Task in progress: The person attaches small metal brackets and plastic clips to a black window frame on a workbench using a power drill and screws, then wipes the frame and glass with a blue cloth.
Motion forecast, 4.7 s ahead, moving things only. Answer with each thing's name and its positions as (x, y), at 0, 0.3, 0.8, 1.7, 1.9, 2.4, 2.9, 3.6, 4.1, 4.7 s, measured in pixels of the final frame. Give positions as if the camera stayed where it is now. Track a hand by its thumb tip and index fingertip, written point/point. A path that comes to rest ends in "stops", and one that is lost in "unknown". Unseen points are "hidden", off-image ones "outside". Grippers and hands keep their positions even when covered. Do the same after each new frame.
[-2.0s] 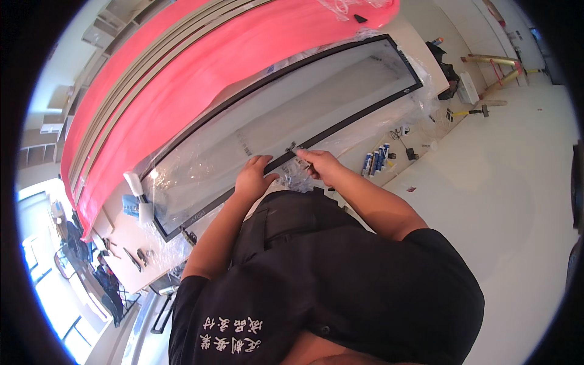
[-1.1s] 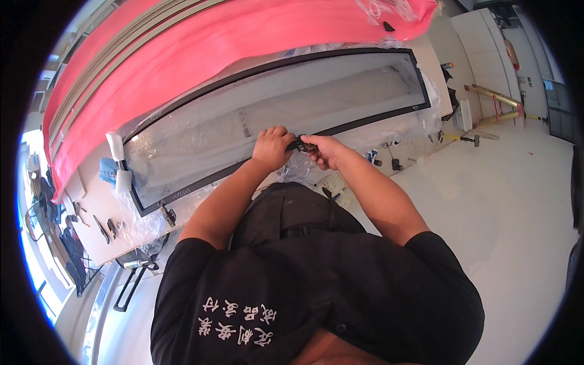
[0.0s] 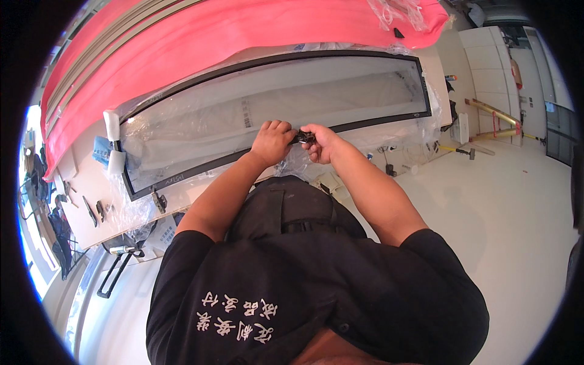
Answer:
left hand: (289, 145)/(296, 133) (289, 147)/(298, 132) (289, 146)/(296, 131) (290, 146)/(295, 133) (291, 145)/(295, 134) (291, 144)/(296, 135) (288, 148)/(289, 141) (288, 145)/(296, 132) (286, 145)/(294, 136) (286, 145)/(288, 142)
right hand: (303, 127)/(304, 138) (303, 133)/(311, 137) (312, 139)/(312, 132) (315, 138)/(314, 134) (314, 137)/(314, 131) (317, 139)/(316, 132) (315, 139)/(313, 130) (316, 145)/(312, 131) (312, 132)/(311, 130) (313, 132)/(311, 128)

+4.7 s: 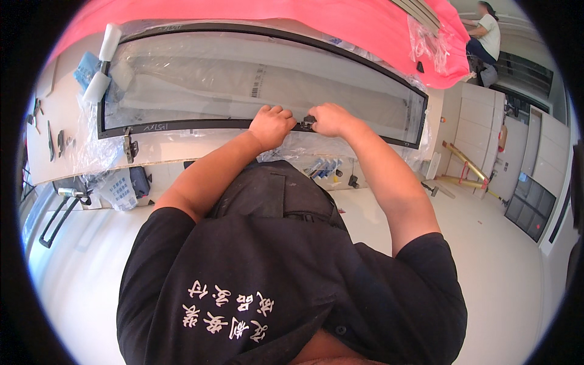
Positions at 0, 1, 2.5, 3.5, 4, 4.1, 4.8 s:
metal hinge: (308, 121) (308, 121) (309, 118) (309, 120) (307, 120) (313, 112) (402, 175)
left hand: (284, 130)/(288, 127) (284, 132)/(290, 125) (285, 132)/(291, 124) (285, 130)/(288, 126) (279, 133)/(290, 123) (275, 137)/(289, 123) (240, 137)/(247, 121)
right hand: (316, 126)/(315, 122) (316, 123)/(315, 120) (316, 123)/(315, 117) (318, 124)/(316, 119) (316, 123)/(311, 116) (317, 117)/(312, 109) (398, 175)/(400, 171)

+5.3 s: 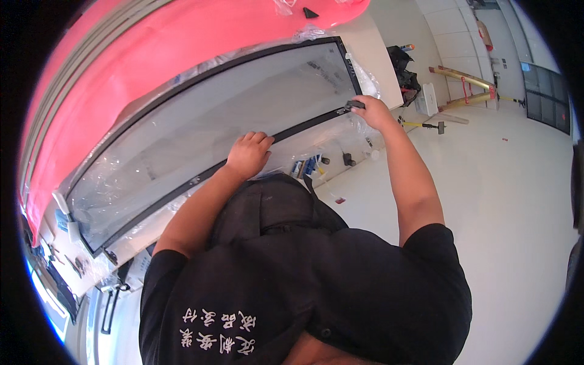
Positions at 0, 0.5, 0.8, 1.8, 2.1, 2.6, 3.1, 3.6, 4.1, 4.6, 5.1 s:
metal hinge: (354, 105) (341, 104) (340, 104) (339, 108) (340, 108) (340, 109) (341, 115) (341, 126) stops
left hand: (268, 153)/(271, 141) (290, 138)/(290, 129) (292, 138)/(292, 129) (289, 136)/(289, 131) (313, 126)/(313, 122) (317, 125)/(317, 122) (317, 125)/(317, 122) (316, 127)/(316, 122) (238, 160)/(234, 151) (73, 254)/(73, 252) (90, 259)/(87, 259)
right hand: (353, 111)/(354, 101) (344, 109)/(340, 101) (342, 109)/(338, 102) (347, 111)/(338, 106) (347, 111)/(340, 106) (348, 110)/(342, 110) (348, 116)/(342, 112) (345, 147)/(345, 126) (330, 111)/(329, 102) (259, 135)/(255, 130) (228, 183)/(226, 175)

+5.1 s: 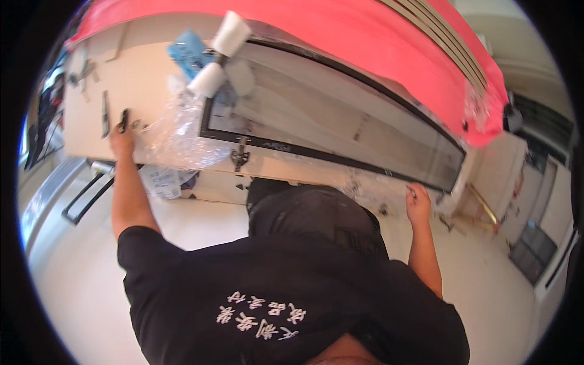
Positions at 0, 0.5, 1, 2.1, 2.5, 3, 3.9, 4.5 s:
metal hinge: (123, 120) (117, 125) (208, 117) (388, 190) (391, 184) (387, 183) stops
left hand: (127, 128)/(120, 124) (120, 131)/(115, 132) (208, 122)/(208, 110) (384, 192)/(385, 182) (379, 180)/(385, 167) (375, 176)/(382, 167) stops
right hand: (409, 193)/(409, 187) (392, 202)/(393, 195) (387, 194)/(393, 178) (382, 202)/(383, 198) (392, 180)/(382, 184) (387, 178)/(380, 186) (386, 174)/(382, 186) (393, 177)/(396, 174)

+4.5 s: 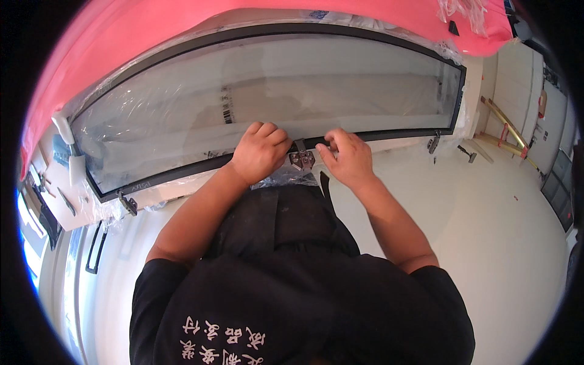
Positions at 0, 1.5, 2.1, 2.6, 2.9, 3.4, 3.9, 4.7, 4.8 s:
metal hinge: (302, 158) (299, 146) (298, 148) (298, 146) (296, 153) (296, 146) (296, 140) stops
left hand: (284, 151)/(288, 144) (278, 149)/(285, 135) (283, 148)/(286, 139) (284, 147)/(286, 138) (283, 148)/(286, 138) (282, 143)/(282, 138) (283, 149)/(272, 141) stops
right hand: (315, 148)/(323, 141) (306, 143)/(302, 132) (299, 145)/(294, 130) (294, 147)/(297, 133) (299, 148)/(299, 141) (304, 143)/(301, 139) (319, 135)/(319, 129) stops

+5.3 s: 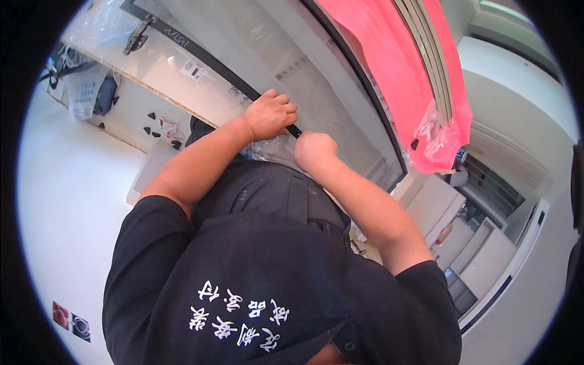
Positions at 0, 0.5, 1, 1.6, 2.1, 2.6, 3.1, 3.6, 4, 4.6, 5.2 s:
black-framed glass panel: (303, 84) (303, 84) (303, 84) (303, 84) (303, 84) (315, 94) (331, 105) (333, 97) (333, 97) (333, 97) hidden
left hand: (284, 134)/(286, 122) (277, 127)/(283, 120) (253, 101)/(261, 98) (255, 102)/(265, 99) (252, 91)/(259, 88) (242, 95)/(250, 80) (241, 88)/(246, 75) (314, 98)/(313, 90) (369, 186)/(372, 185) (389, 216)/(392, 215) (390, 185)/(389, 182)
right hand: (305, 149)/(310, 142) (272, 166)/(298, 147) (286, 136)/(290, 145) (278, 145)/(288, 144) (255, 218)/(262, 215) (340, 196)/(337, 195) (367, 184)/(364, 179) (282, 230)/(281, 229) (321, 243)/(316, 240) (327, 272)/(325, 268) (378, 258)/(374, 256)

